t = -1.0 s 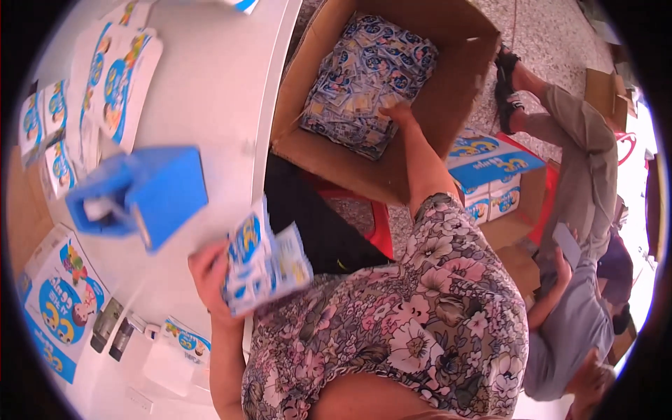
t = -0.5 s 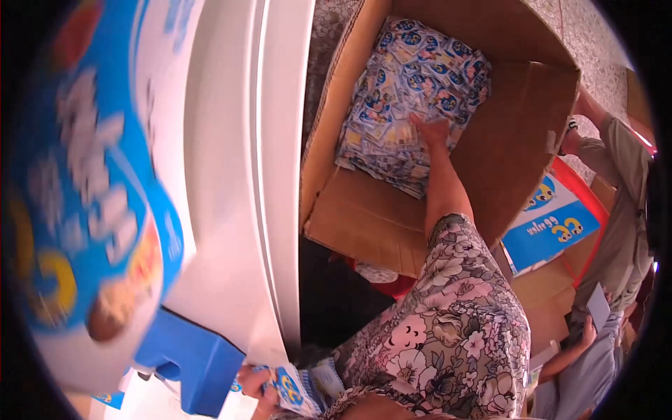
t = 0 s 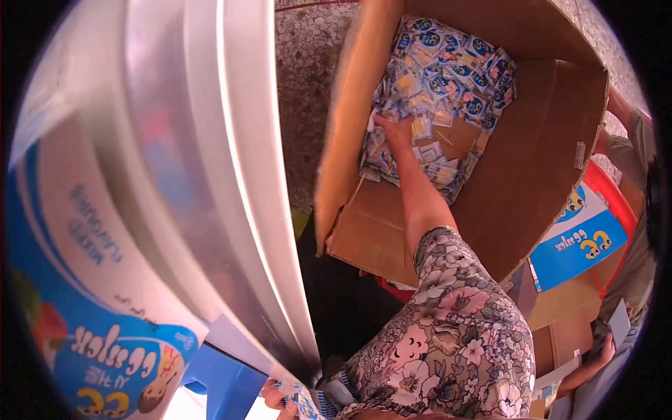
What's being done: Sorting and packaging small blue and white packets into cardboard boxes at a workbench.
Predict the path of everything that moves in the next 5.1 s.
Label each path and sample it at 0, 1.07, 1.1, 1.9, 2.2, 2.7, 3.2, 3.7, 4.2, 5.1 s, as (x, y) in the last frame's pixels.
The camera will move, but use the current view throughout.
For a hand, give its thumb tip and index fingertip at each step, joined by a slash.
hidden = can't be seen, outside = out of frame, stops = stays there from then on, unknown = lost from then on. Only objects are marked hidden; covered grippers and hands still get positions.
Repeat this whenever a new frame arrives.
stack of blue and white packets: (307, 402) (331, 367) (334, 372) (278, 376) (274, 381) (277, 378) (281, 383) stops
loose bunch of blue and white packets: hidden (530, 219) (552, 247) (195, 328) (203, 387) stops
left hand: (293, 398)/(291, 393) (322, 366)/(301, 368) (322, 367)/(301, 371) (289, 373)/(265, 378) (286, 378)/(262, 382) (291, 376)/(264, 379) (295, 380)/(268, 384) (297, 383)/(268, 381) (302, 381)/(268, 380) (303, 383)/(269, 384)
right hand: (368, 123)/(396, 115) (551, 185)/(531, 141) (574, 205)/(555, 149) (169, 335)/(166, 308) (210, 395)/(170, 374) (208, 349)/(207, 332) (198, 334)/(189, 330) (194, 345)/(190, 344) (238, 350)/(230, 352) (217, 359)/(213, 363)

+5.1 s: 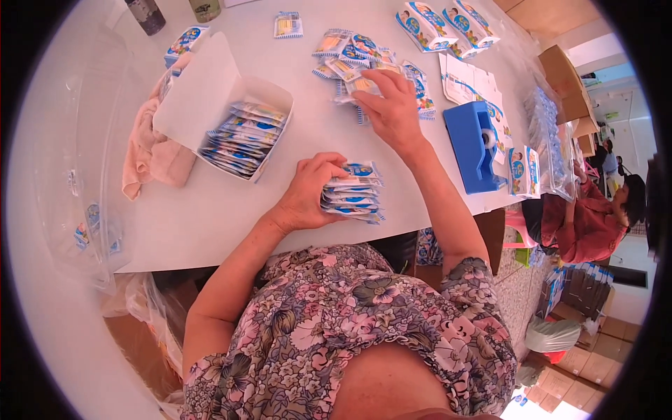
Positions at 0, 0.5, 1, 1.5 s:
right hand: (365, 107)/(357, 97) (368, 100)/(369, 91) (366, 123)/(366, 118) (379, 92)/(375, 82)

